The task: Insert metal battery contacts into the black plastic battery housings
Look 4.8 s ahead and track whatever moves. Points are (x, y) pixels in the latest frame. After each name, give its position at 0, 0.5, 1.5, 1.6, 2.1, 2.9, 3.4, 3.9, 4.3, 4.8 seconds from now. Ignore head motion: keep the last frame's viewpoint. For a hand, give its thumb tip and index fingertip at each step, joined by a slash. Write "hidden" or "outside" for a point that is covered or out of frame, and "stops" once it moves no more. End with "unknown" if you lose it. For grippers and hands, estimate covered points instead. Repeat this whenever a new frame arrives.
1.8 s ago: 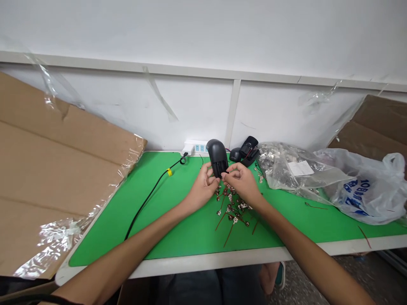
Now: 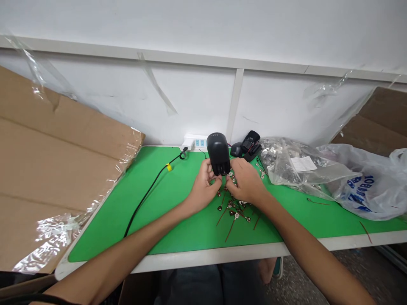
black plastic battery housing: (219, 153) (219, 153) (209, 157) (210, 157) (210, 159) (210, 158) (215, 158) (217, 160) (217, 161) (216, 144)
left hand: (225, 175)/(220, 161) (226, 176)/(220, 161) (226, 177)/(221, 168) (227, 178)/(222, 169) (228, 178)/(223, 168) (227, 178)/(220, 167) (229, 180)/(223, 167) (226, 181)/(223, 170) (224, 176)/(222, 169) (217, 160)/(217, 153)
right hand: (228, 177)/(228, 173) (228, 176)/(229, 174) (228, 171)/(228, 180) (229, 172)/(230, 181) (229, 172)/(229, 181) (230, 174)/(229, 173) (229, 178)/(234, 179) (228, 181)/(228, 183) (228, 181)/(229, 185) (239, 157)/(237, 168)

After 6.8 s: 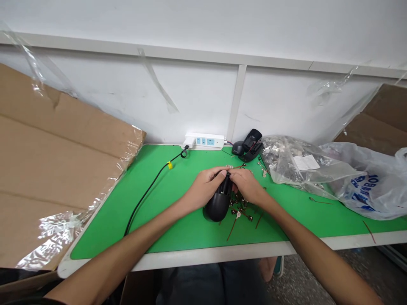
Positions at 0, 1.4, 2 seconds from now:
right hand: (231, 177)/(233, 187) (231, 165)/(230, 188) (226, 175)/(232, 191)

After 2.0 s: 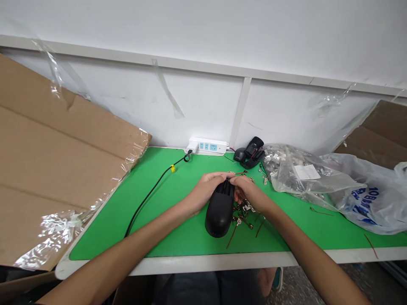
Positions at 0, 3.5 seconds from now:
black plastic battery housing: (220, 208) (245, 208)
left hand: (230, 176)/(236, 178) (226, 188)/(229, 167)
right hand: (229, 181)/(234, 197) (234, 175)/(234, 187)

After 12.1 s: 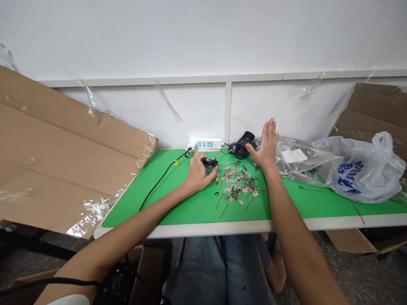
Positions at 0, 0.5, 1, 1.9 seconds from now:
right hand: (245, 144)/(269, 122) (247, 144)/(271, 125) (246, 143)/(270, 125) (240, 144)/(261, 126)

